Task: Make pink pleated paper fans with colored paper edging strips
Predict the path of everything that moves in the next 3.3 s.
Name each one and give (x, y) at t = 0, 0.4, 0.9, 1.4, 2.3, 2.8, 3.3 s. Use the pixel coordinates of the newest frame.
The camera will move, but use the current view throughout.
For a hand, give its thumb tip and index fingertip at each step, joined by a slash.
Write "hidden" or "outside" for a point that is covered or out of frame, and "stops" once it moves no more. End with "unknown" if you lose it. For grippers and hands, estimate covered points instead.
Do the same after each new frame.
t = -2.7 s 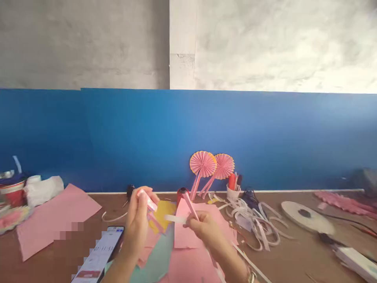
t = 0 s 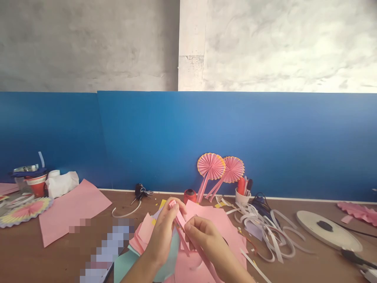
pink pleated paper fan with yellow edging: (178, 217) (178, 217) (180, 217) (183, 216) (181, 218) (189, 220) (196, 207)
folded pink paper handle strip: (194, 243) (194, 244) (195, 250) (203, 249) hidden hidden hidden
left hand: (178, 203)/(183, 213) (176, 201)/(181, 214) (178, 204)/(187, 213) (190, 215)/(184, 224) (177, 198)/(177, 214) (179, 214)/(184, 215) (176, 211)/(190, 229)
right hand: (183, 224)/(190, 237) (181, 221)/(191, 240) (180, 226)/(177, 225) (185, 224)/(193, 230) (188, 227)/(185, 216) (209, 218)/(205, 225) (223, 224)/(217, 227)

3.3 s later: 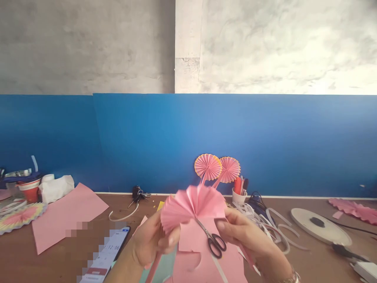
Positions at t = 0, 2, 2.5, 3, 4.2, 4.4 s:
pink pleated paper fan with yellow edging: (193, 208) (181, 226) (183, 226) (183, 226) (184, 222) (184, 221)
left hand: (173, 212)/(187, 229) (171, 213)/(177, 202) (176, 204)/(177, 212) (173, 200)/(175, 208) (170, 200)/(172, 202) (171, 199)/(174, 202)
right hand: (219, 223)/(214, 227) (206, 229)/(207, 233) (199, 209)/(197, 220) (202, 207)/(197, 210) (203, 205)/(201, 212) (202, 206)/(199, 209)

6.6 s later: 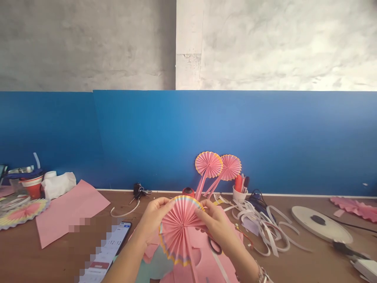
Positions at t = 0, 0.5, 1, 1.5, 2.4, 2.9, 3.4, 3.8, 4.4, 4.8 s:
pink pleated paper fan with yellow edging: (183, 226) (179, 209) (179, 214) (178, 231) (177, 210) (174, 206) (170, 202) (167, 202) (182, 188) (179, 191)
left hand: (177, 200)/(176, 207) (163, 196)/(162, 201) (172, 195)/(163, 179) (165, 202)/(162, 211) (155, 192)/(153, 200) (151, 194)/(151, 199) (151, 191)/(150, 195) (149, 188)/(148, 190) (193, 211)/(194, 207) (189, 212)/(190, 209)
right hand: (195, 206)/(197, 212) (200, 206)/(205, 212) (201, 204)/(207, 212) (207, 213)/(205, 212) (199, 209)/(200, 192) (188, 221)/(189, 203) (188, 221)/(193, 206) (192, 223)/(186, 219) (191, 211)/(190, 215) (187, 216)/(185, 224)

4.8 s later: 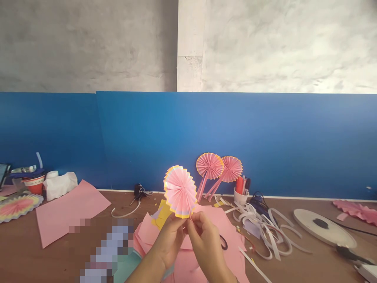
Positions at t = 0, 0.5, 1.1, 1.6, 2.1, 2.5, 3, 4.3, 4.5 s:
pink pleated paper fan with yellow edging: (180, 192) (145, 181) (193, 195) (211, 227) (212, 223) (212, 222) (210, 222) (205, 216) (205, 216)
left hand: (190, 213)/(192, 210) (161, 195)/(160, 194) (188, 214)/(184, 220) (200, 239)/(199, 246) (197, 237)/(196, 241) (196, 235)/(192, 241) (198, 234)/(196, 240) stops
right hand: (188, 218)/(186, 225) (182, 229)/(182, 243) (210, 207)/(205, 196) (217, 198)/(216, 202) (221, 195)/(222, 201) (222, 195)/(223, 200) (220, 196)/(219, 188) (219, 199)/(216, 205) (220, 200)/(214, 203)

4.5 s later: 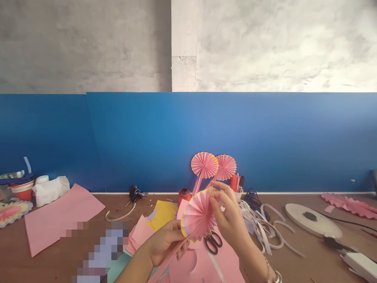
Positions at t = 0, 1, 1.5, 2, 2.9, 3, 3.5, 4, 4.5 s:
pink pleated paper fan with yellow edging: (199, 215) (183, 191) (188, 191) (186, 193) (168, 189) (158, 185) (142, 175) (168, 166) (173, 161)
left hand: (193, 231)/(190, 239) (180, 212)/(179, 218) (178, 210)/(177, 222) (180, 215)/(175, 219) (178, 211)/(179, 208) (172, 207)/(172, 203) (153, 195)/(154, 189) (161, 198)/(163, 193) (148, 199)/(147, 189)
right hand: (213, 198)/(208, 202) (189, 208)/(189, 217) (198, 201)/(199, 209) (203, 196)/(197, 204) (183, 224)/(182, 231) (184, 228)/(182, 234) (188, 233)/(185, 245) (175, 190)/(173, 196) (175, 178)/(173, 181)

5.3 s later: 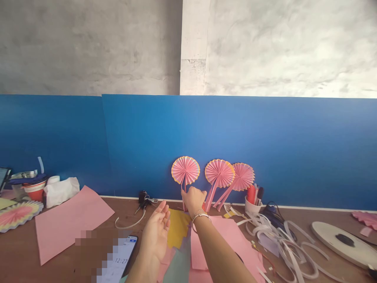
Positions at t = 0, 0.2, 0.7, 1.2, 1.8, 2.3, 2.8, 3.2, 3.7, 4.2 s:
black-handled scissors: hidden hidden hidden hidden (225, 251) (250, 241) (261, 254) (261, 254) (261, 254) hidden
small pink paper sheet: (215, 242) (215, 242) (215, 242) (215, 242) (215, 241) (205, 234) (187, 218) (182, 216) (185, 217) (207, 264)
small roll of tape: hidden hidden hidden hidden hidden hidden (207, 234) (207, 234) (207, 234) (225, 233)
large pink paper sheet: outside outside outside outside outside outside outside outside outside (276, 265)
left hand: (166, 215)/(164, 203) (168, 217)/(166, 205) (166, 215)/(164, 204) (168, 216)/(169, 205) (193, 241)/(188, 224) (180, 230)/(178, 236) (166, 229)/(165, 225) (161, 226)/(159, 223) (163, 228)/(162, 224) (180, 255)/(183, 241)
right hand: (184, 189)/(188, 195) (183, 188)/(187, 194) (187, 189)/(189, 194) (191, 188)/(194, 194) (233, 263)/(227, 256) (254, 247)/(248, 239) (238, 254)/(231, 252) outside/(213, 269) (238, 280)/outside (275, 240)/(264, 234)

